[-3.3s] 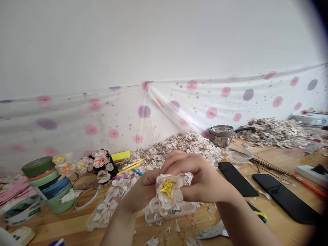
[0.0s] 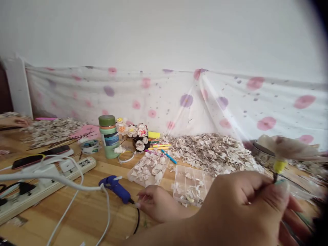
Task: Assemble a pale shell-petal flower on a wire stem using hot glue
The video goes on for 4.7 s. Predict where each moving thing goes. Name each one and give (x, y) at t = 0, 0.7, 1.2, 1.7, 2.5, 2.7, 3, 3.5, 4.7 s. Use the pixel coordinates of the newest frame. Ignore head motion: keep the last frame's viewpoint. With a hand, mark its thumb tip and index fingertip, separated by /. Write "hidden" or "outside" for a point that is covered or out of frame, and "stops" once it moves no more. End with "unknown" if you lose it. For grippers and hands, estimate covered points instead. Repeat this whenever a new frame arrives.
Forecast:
pale shell flower on wire stem: (282, 154) (257, 136) (192, 114) (192, 115) (194, 117) (195, 117) (196, 118) (197, 118) (239, 126)
blue hot glue gun: (116, 187) (157, 153) (249, 135) (245, 145) (242, 142) (242, 142) (240, 142) (241, 141) hidden
left hand: (306, 186)/(292, 210) (273, 156)/(268, 188) (195, 127)/(199, 140) (198, 125)/(196, 142) (199, 130)/(197, 145) (201, 131)/(197, 146) (204, 129)/(199, 145) (202, 128)/(199, 145) (250, 146)/(245, 170)
right hand: (133, 216)/(137, 200) (146, 158)/(144, 163) (219, 134)/(222, 144) (212, 147)/(227, 158) (212, 143)/(227, 155) (213, 143)/(227, 156) (210, 144)/(225, 155) (214, 142)/(227, 153) unknown

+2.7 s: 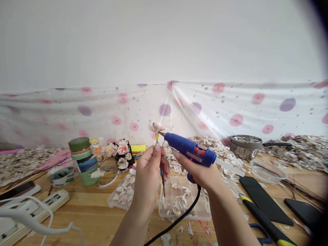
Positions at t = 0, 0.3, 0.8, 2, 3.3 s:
pale shell flower on wire stem: (156, 131) (157, 132) (158, 132) (181, 138) hidden
blue hot glue gun: (190, 151) (190, 150) (191, 149) hidden (75, 212)
left hand: (161, 144)/(163, 158) (163, 142)/(164, 157) (161, 142)/(164, 157) (185, 157)/(192, 177) unknown

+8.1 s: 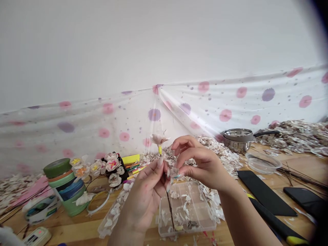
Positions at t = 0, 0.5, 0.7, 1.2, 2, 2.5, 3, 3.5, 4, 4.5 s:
pale shell flower on wire stem: (159, 142) (168, 146) (169, 147) (171, 148) (173, 150) (172, 151) (165, 166) (166, 147) (179, 151) (180, 151)
pale shell petal: (174, 171) (180, 148) (176, 147) (175, 147) (177, 147) hidden hidden hidden hidden hidden
left hand: (168, 163)/(166, 171) (171, 162)/(170, 174) (173, 163)/(171, 177) (175, 163)/(172, 182) (177, 166)/(171, 188) (178, 169)/(172, 192) (165, 169)/(168, 176) (181, 166)/(178, 185) (187, 174)/(185, 195) (188, 175)/(187, 198)
right hand: (177, 174)/(176, 172) (182, 150)/(185, 151) (181, 147)/(183, 149) (181, 146)/(182, 147) (176, 149)/(180, 143) (176, 152)/(185, 136) (199, 144)/(207, 147) (177, 166)/(171, 147) (177, 157)/(170, 163) (174, 161)/(170, 166)

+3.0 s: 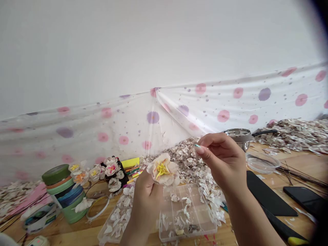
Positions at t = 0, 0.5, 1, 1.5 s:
pale shell flower on wire stem: (163, 170) (163, 151) (176, 155) (177, 154)
left hand: (163, 173)/(166, 180) (177, 170)/(176, 189) (184, 178)/(182, 199) (184, 179)/(184, 201)
right hand: (195, 148)/(203, 150) (174, 170)/(168, 151) (173, 162)/(167, 167) (171, 166)/(166, 170)

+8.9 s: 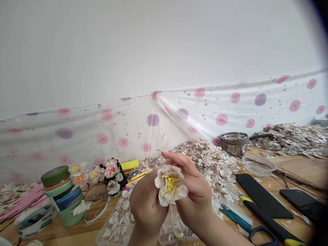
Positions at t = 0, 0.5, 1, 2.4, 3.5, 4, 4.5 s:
pale shell flower on wire stem: (171, 185) (166, 183) (167, 189) (166, 174) (125, 158) (155, 165) (99, 164)
blue hot glue gun: hidden hidden hidden hidden outside (87, 227) (143, 168)
left hand: (164, 179)/(170, 173) (162, 177)/(167, 176) (166, 179)/(165, 174) (156, 172)/(161, 178) (130, 186)/(137, 200) (150, 192)/(151, 219) (110, 186)/(116, 210)
right hand: (165, 177)/(155, 184) (164, 176)/(153, 181) (160, 186)/(157, 187) (161, 171)/(157, 180) unknown

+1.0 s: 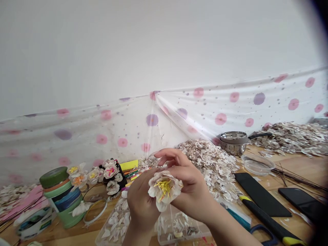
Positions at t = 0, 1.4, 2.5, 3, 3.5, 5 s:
pale shell flower on wire stem: (165, 189) (164, 174) (122, 158) (152, 165) (96, 165) (114, 159)
blue hot glue gun: hidden hidden outside (84, 228) (141, 168) (140, 182)
left hand: (164, 179)/(163, 174) (154, 172)/(159, 178) (127, 186)/(135, 200) (148, 192)/(149, 219) (107, 187)/(113, 211) (121, 177)/(124, 193)
right hand: (157, 186)/(154, 187) (159, 171)/(155, 180) unknown

